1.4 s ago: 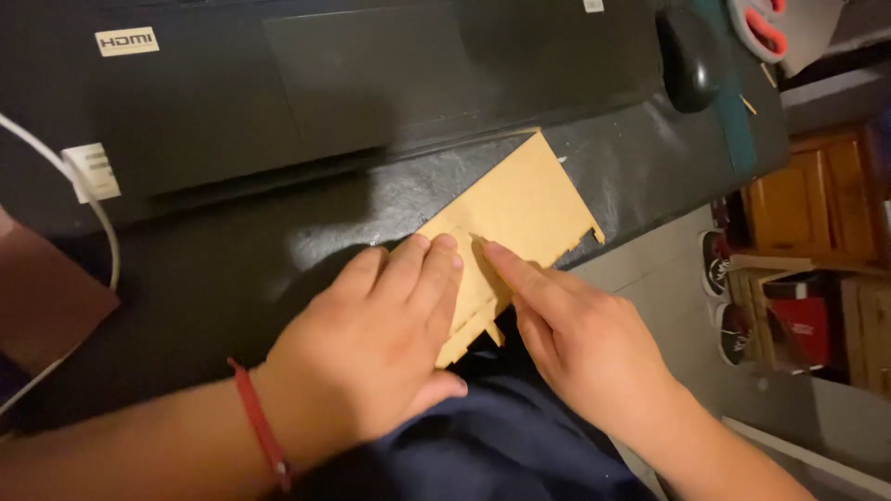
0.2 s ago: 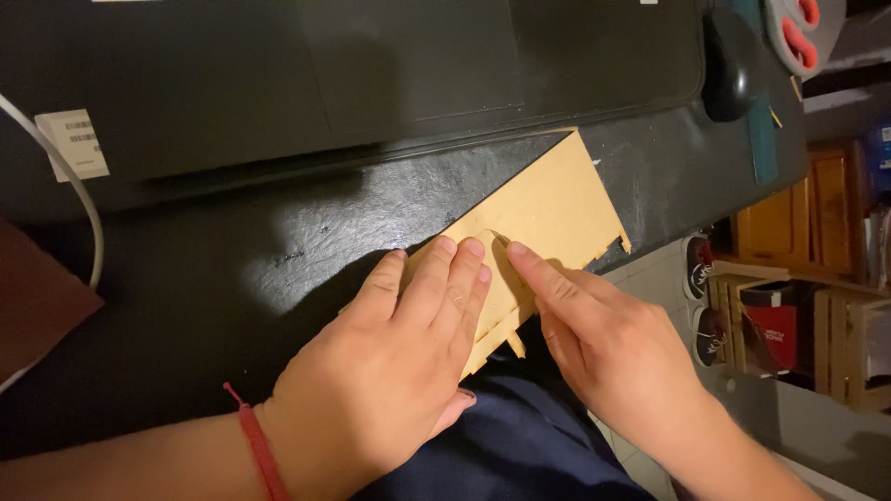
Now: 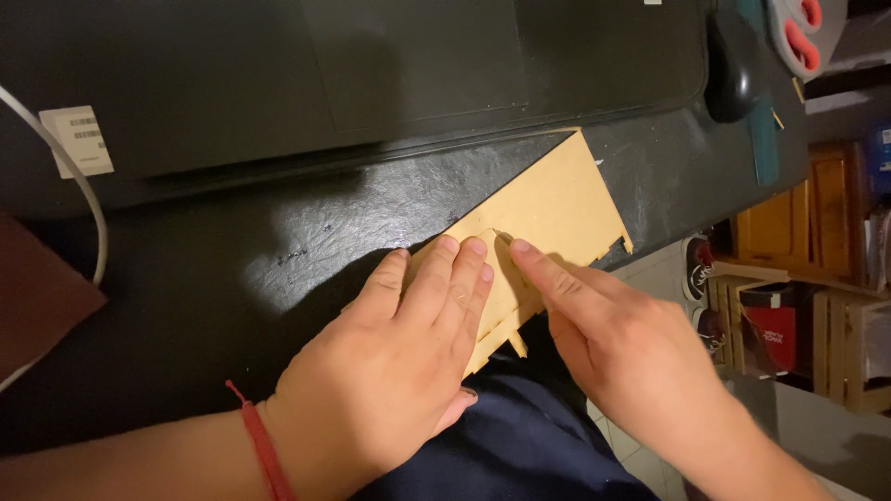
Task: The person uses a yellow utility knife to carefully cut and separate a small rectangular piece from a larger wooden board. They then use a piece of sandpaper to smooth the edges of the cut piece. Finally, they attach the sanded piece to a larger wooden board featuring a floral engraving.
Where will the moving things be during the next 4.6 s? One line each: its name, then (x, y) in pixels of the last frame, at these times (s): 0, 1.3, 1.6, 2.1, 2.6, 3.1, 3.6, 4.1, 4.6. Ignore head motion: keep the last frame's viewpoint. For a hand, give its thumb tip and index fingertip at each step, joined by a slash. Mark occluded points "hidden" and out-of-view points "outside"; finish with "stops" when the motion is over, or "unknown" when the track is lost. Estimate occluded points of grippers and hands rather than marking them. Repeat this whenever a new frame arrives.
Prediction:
yellow utility knife: (505, 239) (516, 261) (517, 261) (506, 244) (503, 241) (501, 237) (499, 238) (506, 243) (509, 248)
left hand: (470, 406)/(486, 266) (469, 398)/(486, 264) (470, 398)/(484, 265) (470, 398)/(483, 263) (470, 398)/(482, 264) (470, 401)/(482, 264) (469, 393)/(481, 263) (470, 394)/(482, 260) (470, 381)/(485, 264)
right hand: (557, 307)/(520, 251) (559, 332)/(530, 275) (553, 332)/(535, 277) (549, 314)/(522, 258) (553, 308)/(519, 254) (565, 301)/(515, 247) (569, 313)/(512, 246) (554, 317)/(519, 257) (541, 321)/(523, 263)

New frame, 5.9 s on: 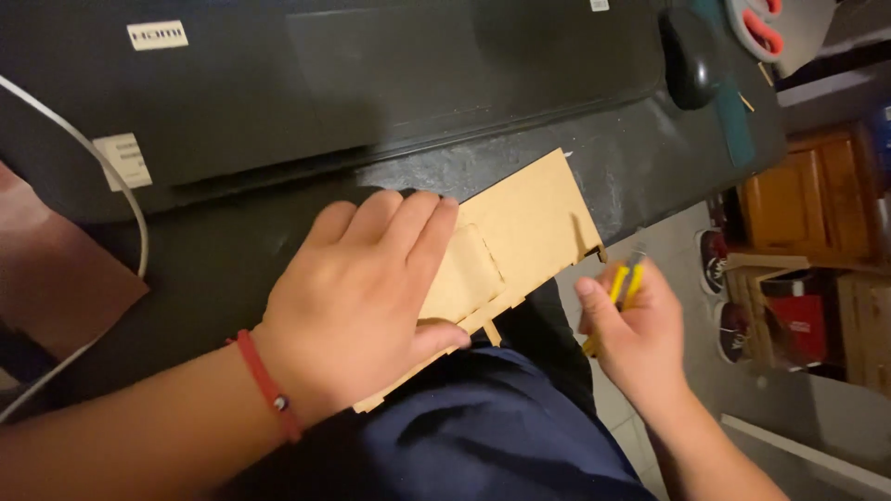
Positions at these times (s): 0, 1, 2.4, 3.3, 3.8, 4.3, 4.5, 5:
laser-cut wooden board: (466, 271) (476, 272) (493, 247) (484, 235) (492, 236) (560, 221) (550, 228) (486, 264)
yellow utility knife: (622, 288) (625, 264) (636, 267) (580, 277) (575, 298) (638, 272) (625, 286) (626, 347)
left hand: (463, 340)/(440, 213) (450, 264)/(400, 264) (466, 237)/(386, 256) (444, 281)/(416, 266) (466, 249)/(382, 260) (446, 307)/(454, 235) (445, 265)/(440, 260) (417, 239)/(406, 255)
right hand: (582, 280)/(600, 298) (571, 229)/(611, 257) (589, 219)/(629, 248) (513, 251)/(526, 216) (510, 267)/(518, 239) (603, 230)/(627, 209) (595, 252)/(613, 221) (577, 332)/(579, 292)

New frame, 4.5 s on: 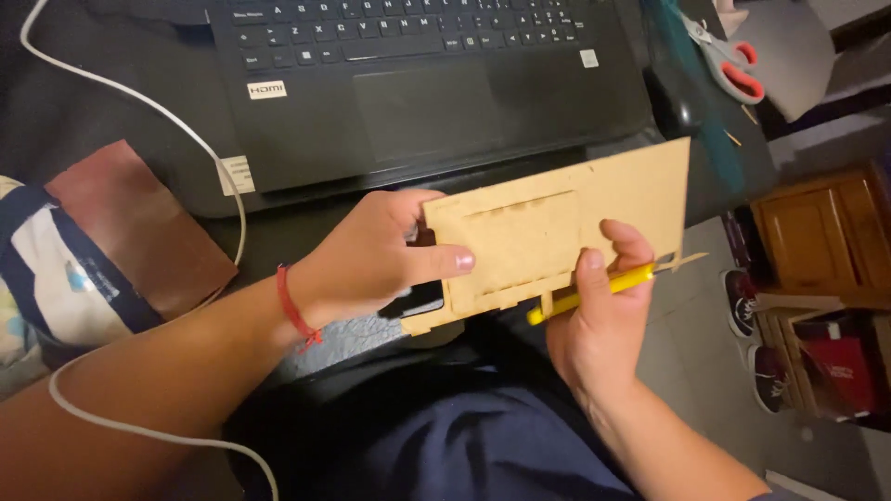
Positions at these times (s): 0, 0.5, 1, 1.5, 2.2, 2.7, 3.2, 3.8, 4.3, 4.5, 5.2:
laser-cut wooden board: (554, 234) (503, 265) (482, 300) (512, 325) (481, 325) (484, 300) (464, 304) (460, 299) stops
yellow utility knife: (620, 284) (629, 347) (583, 302) (613, 341) (561, 261) (555, 264) (506, 224) (554, 209) (550, 208) (550, 209) (559, 211)
left hand: (470, 261)/(466, 258) (448, 244)/(438, 257) (440, 259)/(398, 236) (474, 301)/(511, 292) (467, 324)/(491, 292) (496, 308)/(495, 319) (471, 329)/(496, 333) (468, 309)/(480, 303) (469, 309)/(480, 303) (469, 307)/(479, 301) (471, 304)/(473, 299)
right hand: (592, 254)/(608, 232) (585, 335)/(586, 300) (547, 313)/(546, 274) (573, 354)/(565, 354) (576, 266)/(558, 249) (547, 265)/(533, 235) (544, 220)/(516, 213) (533, 210)/(507, 219) (528, 209)/(502, 219) (527, 212)/(503, 218) (535, 214)/(503, 217)

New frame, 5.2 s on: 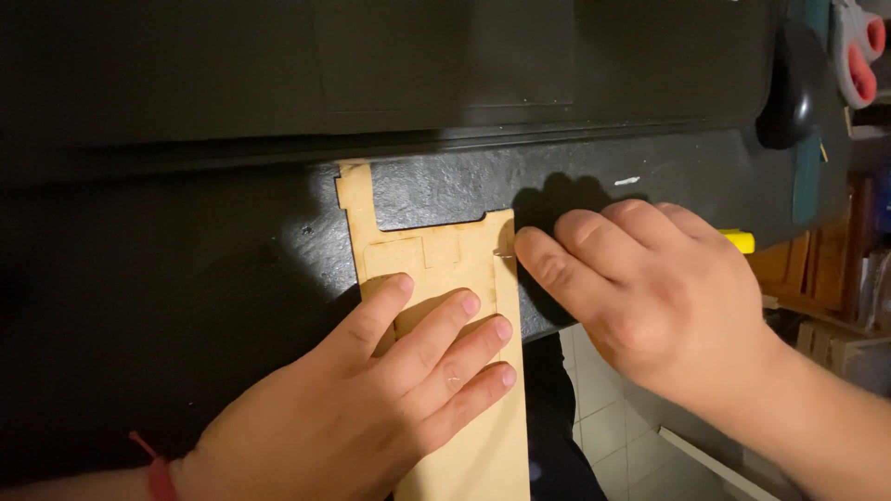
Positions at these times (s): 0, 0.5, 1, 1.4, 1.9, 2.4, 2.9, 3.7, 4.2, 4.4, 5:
yellow utility knife: (626, 248) (630, 250) (630, 254) (634, 252) (642, 259) (580, 219) (603, 216) (469, 224) (477, 225) stops
left hand: (460, 376)/(462, 356) (464, 390)/(475, 355) (461, 379)/(465, 352) (460, 383)/(462, 354) (466, 386)/(469, 354) (461, 406)/(476, 363) (455, 399)/(490, 372) (451, 386)/(495, 350) (449, 389)/(495, 350) (452, 389)/(496, 353) (446, 400)/(496, 348)
right hand: (584, 240)/(530, 232) (590, 244)/(531, 238) (598, 244)/(533, 233) (618, 244)/(541, 232) (616, 250)/(542, 236) (599, 202)/(578, 189) (590, 225)/(598, 194) (530, 215)/(504, 213) (538, 209)/(508, 211) (539, 211)/(507, 211) (543, 208)/(518, 212)

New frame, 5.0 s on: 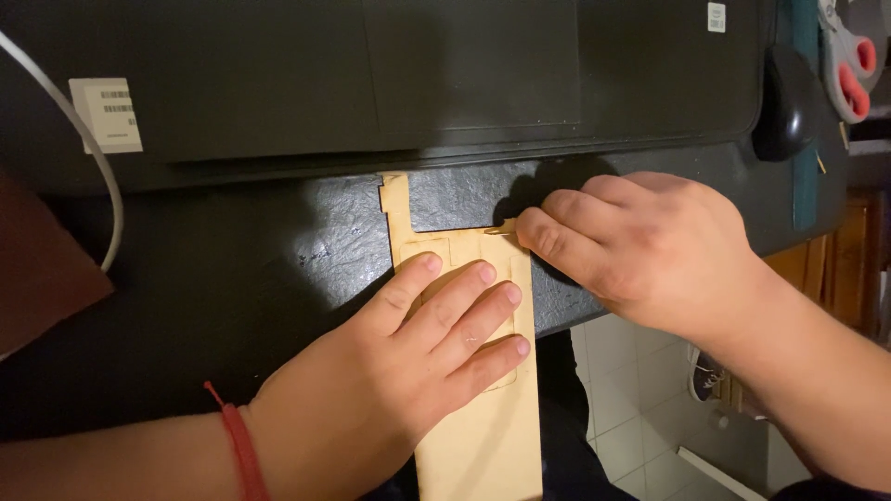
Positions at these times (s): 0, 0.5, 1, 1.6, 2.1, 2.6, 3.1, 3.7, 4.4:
yellow utility knife: (501, 232) (527, 227) (513, 232) (512, 230) (513, 231) (524, 229) (530, 230) (526, 231) (540, 230)
right hand: (555, 215)/(533, 219) (584, 207)/(552, 213) (536, 223)/(539, 218) (541, 220)/(541, 214) (547, 220)/(542, 216) (591, 215)/(548, 215) (595, 213)/(552, 215) (593, 210)/(552, 216) (604, 219)/(565, 222)

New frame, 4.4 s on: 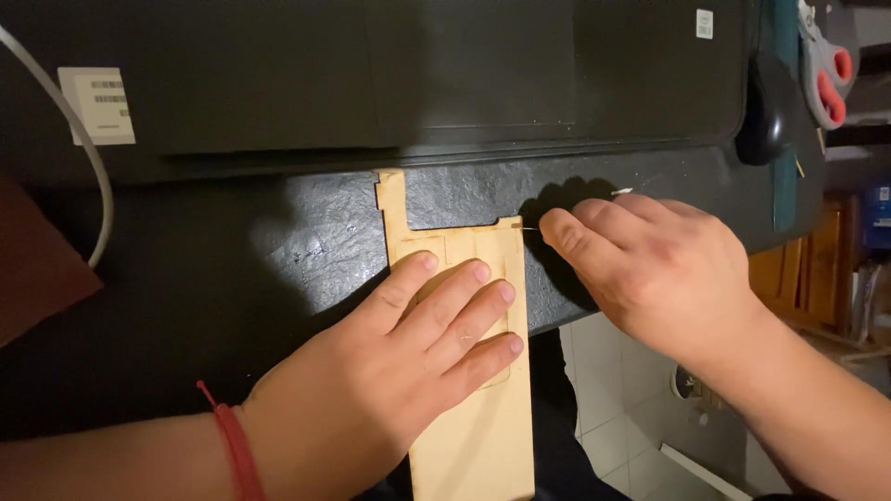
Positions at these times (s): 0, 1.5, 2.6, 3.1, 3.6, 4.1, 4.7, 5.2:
yellow utility knife: (532, 228) (595, 290) (618, 350) (671, 341) (650, 337) (627, 332) (628, 330) (634, 335)
right hand: (594, 218)/(557, 220) (608, 317)/(593, 281) (561, 295)/(558, 278) (592, 265)/(580, 281) (594, 282)/(566, 257) (569, 270)/(557, 255) (567, 266)/(552, 253) (571, 264)/(549, 254)

